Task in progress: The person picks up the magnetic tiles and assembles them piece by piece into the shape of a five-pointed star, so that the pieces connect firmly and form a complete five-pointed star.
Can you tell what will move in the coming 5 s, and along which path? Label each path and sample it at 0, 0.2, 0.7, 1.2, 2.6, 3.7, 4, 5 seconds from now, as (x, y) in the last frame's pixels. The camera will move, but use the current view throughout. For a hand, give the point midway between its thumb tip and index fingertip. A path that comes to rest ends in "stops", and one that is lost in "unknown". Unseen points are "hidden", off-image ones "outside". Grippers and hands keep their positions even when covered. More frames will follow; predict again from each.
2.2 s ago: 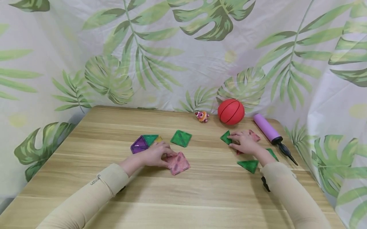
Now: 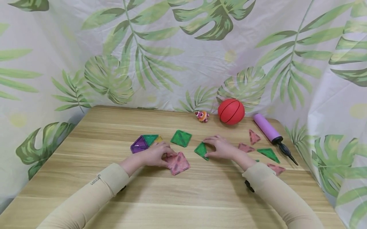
pink triangle tile: (245, 148) (245, 148) (245, 148) (243, 148) (230, 148) (219, 147) (214, 148) (208, 147)
left hand: (168, 160) (169, 159) (186, 151) (196, 146) (193, 145) stops
right hand: (197, 148) (199, 146) (228, 143) (237, 145) (227, 145) (212, 146) (207, 147) (219, 142)

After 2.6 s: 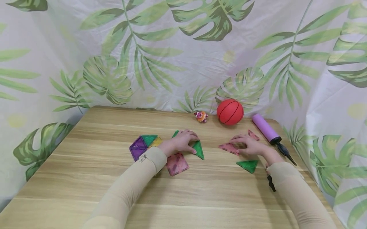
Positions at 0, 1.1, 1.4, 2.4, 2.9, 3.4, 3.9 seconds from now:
green triangle tile: (198, 149) (198, 149) (198, 150) (199, 148) (200, 145) (200, 142) (200, 141)
pink triangle tile: (229, 148) (218, 147) (213, 148) (207, 148) (208, 145) (208, 142) (208, 141)
pink triangle tile: (253, 135) (253, 135) (253, 135) (253, 135) (252, 136) (249, 137) (238, 142)
right hand: (226, 146) (212, 146) (206, 147) (218, 143) (242, 139) (240, 140) (231, 146)

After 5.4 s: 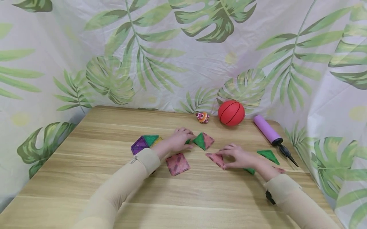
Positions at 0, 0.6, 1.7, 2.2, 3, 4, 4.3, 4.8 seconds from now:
pink triangle tile: (217, 160) (213, 162) (203, 160) stops
green triangle tile: (250, 170) (249, 168) (229, 168) (219, 170) (212, 171) (206, 168) stops
left hand: (188, 142) (199, 159) (192, 158) (194, 157) (194, 157) (194, 159) stops
right hand: (213, 160) (228, 156) (221, 166) (214, 166) (209, 171) (223, 162) (243, 154) (257, 155)

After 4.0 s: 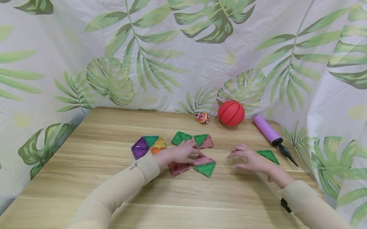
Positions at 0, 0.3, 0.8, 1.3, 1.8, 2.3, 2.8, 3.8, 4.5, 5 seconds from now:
green triangle tile: (268, 156) (268, 156) (266, 154) (251, 151) (237, 150) (229, 148) (228, 148) stops
pink triangle tile: (271, 177) (271, 177) (271, 177) (271, 177) (271, 177) (271, 177) (273, 172) (259, 164) (249, 159) (250, 160)
left hand: (194, 159) (193, 161) (193, 161) (193, 160) (193, 161) (193, 161) (193, 160) (216, 152) stops
right hand: (223, 162) (243, 154) (257, 155) (242, 151) (227, 149) (226, 149) (257, 163) (246, 163) (240, 157) (242, 158)

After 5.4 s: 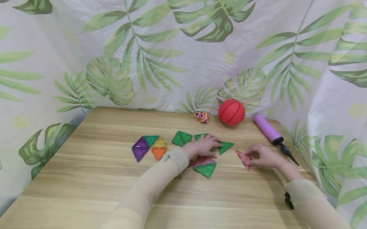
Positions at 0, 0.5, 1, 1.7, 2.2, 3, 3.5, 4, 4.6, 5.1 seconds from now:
pink triangle tile: (244, 158) (242, 158) (237, 154) (232, 151) stops
left hand: (213, 151) (212, 151) (212, 151) (212, 149) (184, 137) (139, 142) (137, 149) (140, 146) (143, 139) (142, 137)
right hand: (238, 158) (235, 157) (229, 153) (227, 150) (221, 136) (166, 142) (153, 148) (154, 149) (156, 150) (157, 144)

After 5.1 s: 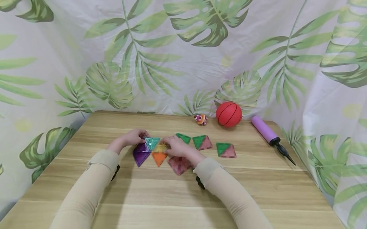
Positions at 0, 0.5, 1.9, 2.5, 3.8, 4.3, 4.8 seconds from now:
left hand: (141, 140) (144, 139) (143, 148) (143, 145) (144, 148) stops

